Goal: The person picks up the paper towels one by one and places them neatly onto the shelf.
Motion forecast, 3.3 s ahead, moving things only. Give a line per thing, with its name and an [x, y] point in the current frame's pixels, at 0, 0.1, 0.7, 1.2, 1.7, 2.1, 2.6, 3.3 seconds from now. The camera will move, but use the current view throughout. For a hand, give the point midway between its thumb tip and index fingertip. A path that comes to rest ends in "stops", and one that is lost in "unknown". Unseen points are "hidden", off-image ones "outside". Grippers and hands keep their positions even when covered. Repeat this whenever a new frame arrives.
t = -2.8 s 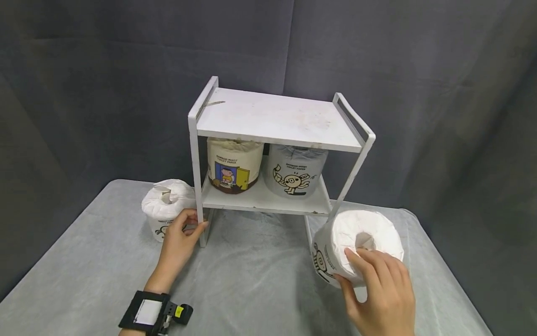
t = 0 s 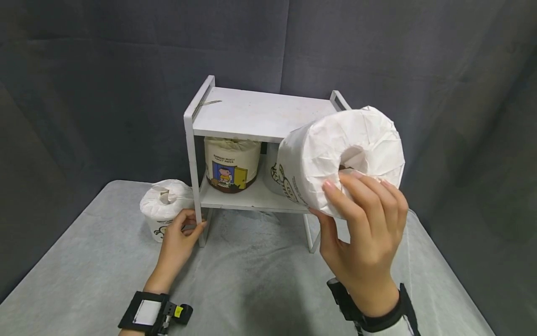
white wrapped toilet paper roll: [340, 162] [340, 158] [338, 136] [335, 126] [332, 118] [330, 112] [333, 106] [326, 99]
right hand: [321, 193] [321, 187] [313, 153] [319, 127] [319, 108] [325, 98] [331, 96] [321, 87]

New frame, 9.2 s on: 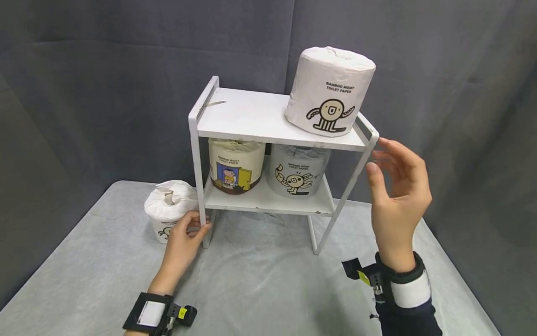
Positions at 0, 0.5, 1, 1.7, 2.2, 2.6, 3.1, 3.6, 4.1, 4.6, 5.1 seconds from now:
left hand: [213, 219] [214, 218] [213, 218] [214, 218] [214, 218] [213, 216] [214, 218] [210, 220] [203, 216] [187, 214] [189, 215]
right hand: [371, 155] [366, 186] [355, 199] [337, 209] [321, 218] stops

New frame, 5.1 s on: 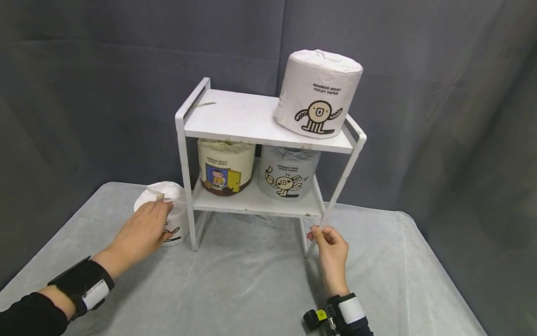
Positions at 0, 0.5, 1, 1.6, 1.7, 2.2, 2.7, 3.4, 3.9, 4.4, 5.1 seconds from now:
white toilet paper roll with torn wrapper: [161, 214] [161, 214] [158, 221] [157, 238] [156, 239] [159, 249] [177, 255] [201, 255] [208, 243] [208, 226] [207, 211]
left hand: [178, 217] [176, 218] [172, 223] [169, 242] [167, 246] [169, 256] [176, 263] [199, 264] [205, 256] [205, 242] [198, 232]

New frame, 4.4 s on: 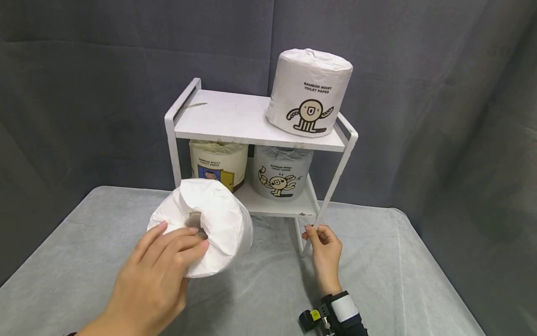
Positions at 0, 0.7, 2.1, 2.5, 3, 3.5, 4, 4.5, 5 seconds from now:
white toilet paper roll with torn wrapper: [201, 228] [199, 213] [198, 161] [200, 143] [200, 118] [204, 105] [214, 100] [217, 98] [218, 97]
left hand: [197, 244] [190, 234] [193, 186] [196, 172] [196, 149] [211, 133] [225, 125] [231, 116] [227, 106]

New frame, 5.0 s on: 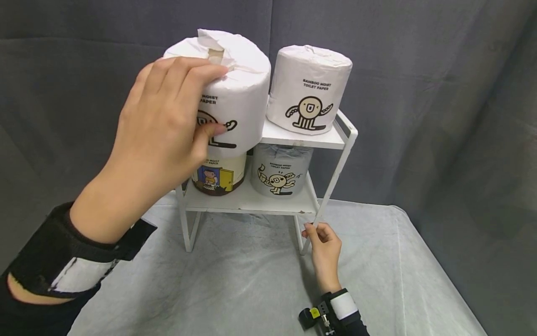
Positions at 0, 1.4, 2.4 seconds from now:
white toilet paper roll with torn wrapper: [216, 94] [224, 88] [224, 80]
left hand: [225, 103] [235, 85] [235, 77]

